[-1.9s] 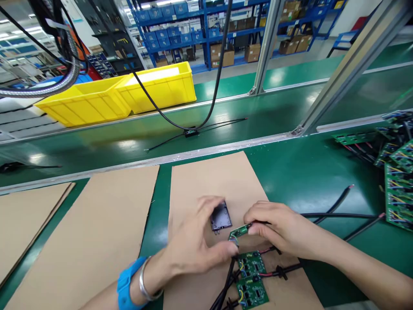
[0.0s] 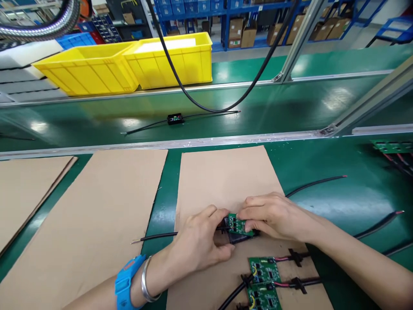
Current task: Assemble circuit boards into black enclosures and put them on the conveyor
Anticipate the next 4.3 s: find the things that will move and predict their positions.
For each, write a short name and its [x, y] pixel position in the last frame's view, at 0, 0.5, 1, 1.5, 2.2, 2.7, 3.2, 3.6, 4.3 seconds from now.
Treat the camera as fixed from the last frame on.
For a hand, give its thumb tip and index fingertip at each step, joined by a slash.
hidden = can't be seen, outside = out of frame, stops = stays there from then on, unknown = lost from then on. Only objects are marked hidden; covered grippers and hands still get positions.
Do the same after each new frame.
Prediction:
black plastic enclosure: [237, 232] [237, 230] [234, 232] [234, 229] [236, 230] [237, 229] [244, 227] stops
left hand: [228, 247]/[231, 216] [224, 244]/[232, 219] [225, 243]/[231, 220] [219, 234]/[222, 240] [212, 233]/[219, 235] [213, 226]/[217, 228] [236, 244]/[245, 237] [236, 244]/[244, 238] [230, 246]/[241, 241]
right hand: [247, 223]/[240, 222] [246, 221]/[248, 231] [242, 226]/[244, 231] [241, 226]/[243, 230] [240, 226]/[240, 227] [231, 226]/[234, 217] [250, 242]/[241, 219] [265, 239]/[257, 212] [274, 225]/[259, 232]

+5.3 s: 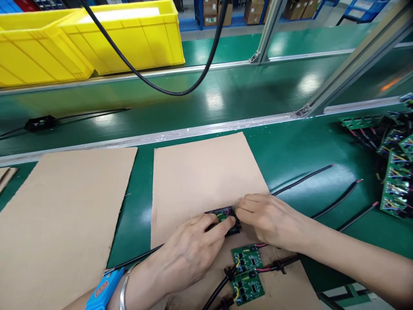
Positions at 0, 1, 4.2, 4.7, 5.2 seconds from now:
black plastic enclosure: [223, 221] [237, 226] hidden [76, 115] [76, 115]
green circuit board with cables: [223, 220] [237, 227] hidden [76, 113] [76, 113]
black plastic enclosure: hidden hidden outside hidden [213, 230]
black plastic enclosure: hidden hidden outside outside [200, 200]
black plastic enclosure: hidden hidden outside [29, 285] [183, 206]
left hand: [210, 243]/[227, 231] [220, 235]/[228, 206] outside outside [189, 224]/[197, 185]
right hand: [252, 216]/[246, 227] [248, 213]/[241, 217] unknown

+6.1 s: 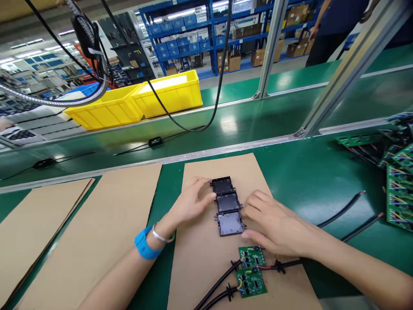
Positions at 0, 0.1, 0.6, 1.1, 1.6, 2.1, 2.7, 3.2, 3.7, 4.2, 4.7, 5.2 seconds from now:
green circuit board with cables: [252, 257] [252, 258] [233, 223] [232, 225] [229, 227] [228, 225] [225, 224] [223, 226] [236, 222] [234, 221] [233, 219] [233, 216]
left hand: [215, 195]/[214, 182] [215, 209]/[216, 198] [228, 224]/[228, 227] [224, 240]/[218, 214] [221, 237]/[221, 215] [216, 227]/[212, 235] [207, 231]/[213, 234] [211, 226]/[215, 225] [225, 237]/[234, 229] [223, 234]/[231, 233] [221, 236]/[232, 232] [221, 237]/[231, 236]
right hand: [244, 238]/[243, 223] [257, 245]/[259, 243] [247, 221]/[236, 216] [239, 219]/[234, 224] [234, 222]/[232, 223] [232, 220]/[232, 224] [231, 221]/[233, 224] [219, 222]/[221, 216] [238, 236]/[233, 216] [249, 228]/[239, 202] [258, 219]/[253, 227] [254, 222]/[248, 222]

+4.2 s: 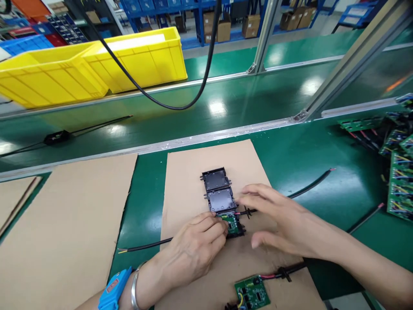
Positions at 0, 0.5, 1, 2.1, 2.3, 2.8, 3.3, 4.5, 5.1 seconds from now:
green circuit board with cables: [230, 225] [225, 223] [233, 220] [241, 233] [247, 244] [201, 118] [154, 130] stops
green circuit board with cables: [252, 293] [252, 293] [252, 293] [252, 293] [252, 293] [252, 293] [250, 293] [216, 214] [217, 219]
black plastic enclosure: [232, 226] [229, 226] [233, 224] [239, 231] [244, 241] [200, 119] [154, 130] stops
black plastic enclosure: [221, 201] [221, 201] [221, 201] [221, 201] [221, 201] [221, 201] [222, 199] [217, 215] [218, 220]
left hand: [218, 241]/[227, 238] [216, 244]/[228, 236] [216, 245]/[227, 242] [223, 242]/[236, 227] [227, 243]/[237, 216] [197, 128]/[199, 107] [227, 228]/[227, 207] [210, 231]/[210, 205] [200, 230]/[206, 221]
right hand: [249, 234]/[238, 203] [259, 221]/[254, 231] [253, 223]/[247, 223] [250, 218]/[249, 226] [250, 221]/[245, 226] [268, 109]/[263, 100] [267, 280]/[269, 283] [224, 216]/[222, 213] [228, 215]/[228, 221]

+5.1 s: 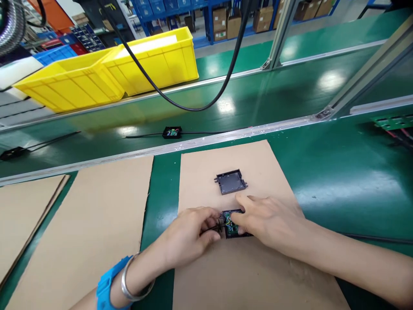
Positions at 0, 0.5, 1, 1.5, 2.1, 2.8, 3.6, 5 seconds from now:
green circuit board with cables: [233, 223] [237, 224] [240, 227] [241, 232] [241, 231] [254, 227] [248, 227] [259, 245]
black plastic enclosure: [234, 224] [237, 225] [240, 227] [242, 231] [241, 233] [253, 229] [248, 229] [256, 244]
left hand: [217, 234]/[222, 224] [208, 232]/[220, 228] [213, 225]/[218, 224] [214, 226]/[221, 226] [218, 227]/[228, 224] [248, 255]/[254, 233] [232, 248]/[250, 241] [227, 249]/[243, 215]
right hand: [245, 220]/[245, 226] [243, 218]/[243, 225] [240, 226]/[242, 223] [230, 225]/[235, 216] [240, 224]/[240, 226] [255, 245]/[247, 221] [275, 226]/[268, 236] [272, 228]/[260, 225]

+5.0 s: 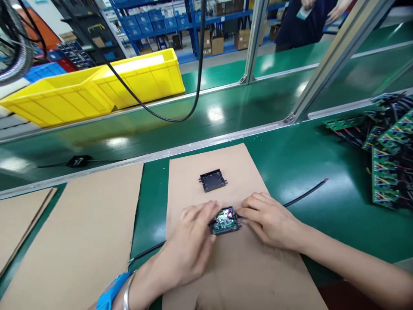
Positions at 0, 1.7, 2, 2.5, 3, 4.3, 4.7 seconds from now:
green circuit board with cables: [225, 220] [190, 123] stops
black plastic enclosure: [225, 221] [190, 124] stops
black plastic enclosure: [212, 180] hidden hidden [207, 203] stops
strip of circuit boards with cables: hidden outside [364, 143] hidden [205, 91] [239, 242] [249, 257]
right hand: [248, 216]/[239, 215] outside [333, 196]/[338, 191] unknown

